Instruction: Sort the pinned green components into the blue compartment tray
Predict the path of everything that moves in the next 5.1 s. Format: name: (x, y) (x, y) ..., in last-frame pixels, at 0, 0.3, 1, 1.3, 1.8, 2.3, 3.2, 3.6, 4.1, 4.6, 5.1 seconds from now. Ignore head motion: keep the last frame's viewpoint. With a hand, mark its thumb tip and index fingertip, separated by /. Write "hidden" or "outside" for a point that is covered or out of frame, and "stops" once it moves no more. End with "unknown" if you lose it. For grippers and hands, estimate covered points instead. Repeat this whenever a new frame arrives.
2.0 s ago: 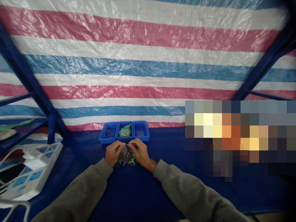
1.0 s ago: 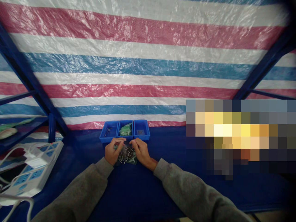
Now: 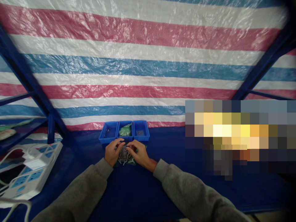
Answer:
left hand: (124, 144)/(124, 140) (124, 143)/(123, 141) (122, 143)/(119, 152) (122, 143)/(124, 140) (124, 144)/(126, 144) (124, 144)/(124, 143) (123, 144)/(124, 143) (125, 145)/(125, 144) (122, 144)/(123, 145) (125, 145)/(125, 145) (122, 142)/(123, 141)
right hand: (128, 148)/(127, 148) (127, 149)/(126, 149) (132, 143)/(131, 147) (133, 143)/(131, 146) (131, 144)/(129, 144) (132, 143)/(130, 145) (132, 144)/(131, 147) (133, 143)/(131, 147) (131, 144)/(129, 144) (131, 143)/(129, 146) (133, 142)/(129, 143)

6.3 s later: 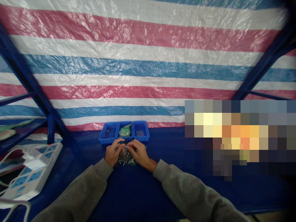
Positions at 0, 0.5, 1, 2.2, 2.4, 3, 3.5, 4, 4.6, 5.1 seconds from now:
left hand: (124, 145)/(124, 140) (124, 144)/(124, 147) (124, 144)/(124, 145) (124, 145)/(124, 142) (124, 145)/(125, 144) (122, 143)/(121, 141) (123, 144)/(123, 141) (122, 144)/(123, 144) (124, 145)/(125, 146) (123, 144)/(123, 147)
right hand: (128, 147)/(127, 148) (131, 144)/(129, 143) (132, 144)/(130, 147) (132, 143)/(130, 148) (132, 143)/(130, 148) (130, 146)/(128, 147) (133, 143)/(131, 147) (130, 145)/(129, 143) (132, 144)/(130, 146) (129, 146)/(128, 146)

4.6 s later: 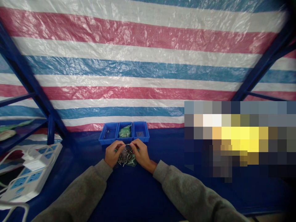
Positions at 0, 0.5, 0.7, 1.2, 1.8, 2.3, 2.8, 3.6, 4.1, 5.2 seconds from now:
left hand: (124, 146)/(125, 146) (123, 145)/(123, 148) (123, 145)/(123, 148) (122, 145)/(123, 144) (124, 145)/(125, 142) (124, 146)/(123, 142) (125, 146)/(125, 145) (117, 141)/(118, 138) (119, 141)/(121, 139) (122, 144)/(123, 143)
right hand: (132, 145)/(130, 147) (129, 147)/(128, 147) (130, 146)/(128, 147) (132, 144)/(128, 145) (133, 143)/(129, 144) (128, 148)/(127, 149) (131, 145)/(129, 146) (133, 144)/(129, 143) (134, 144)/(130, 144) (128, 152)/(127, 151)

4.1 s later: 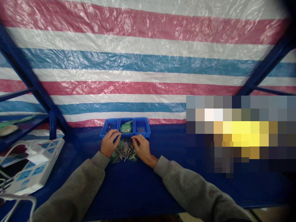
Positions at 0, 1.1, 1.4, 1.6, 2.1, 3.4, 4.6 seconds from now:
left hand: (120, 137)/(122, 135) (123, 139)/(124, 139) (123, 139)/(124, 138) (124, 140)/(125, 140) (126, 142)/(128, 141) stops
right hand: (135, 140)/(131, 139) (129, 147)/(128, 146) (130, 143)/(128, 143) (130, 142)/(129, 142) (131, 141)/(129, 140) (133, 139)/(132, 141) (133, 139)/(132, 143)

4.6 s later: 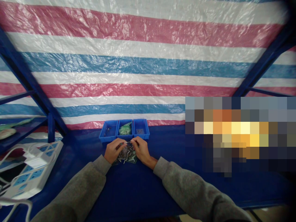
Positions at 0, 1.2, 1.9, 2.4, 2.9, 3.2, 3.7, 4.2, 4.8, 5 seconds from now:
left hand: (126, 145)/(127, 143) (126, 147)/(128, 148) (121, 141)/(124, 138) (120, 141)/(121, 137) (123, 142)/(124, 138) (123, 143)/(125, 138) (123, 142)/(124, 143) stops

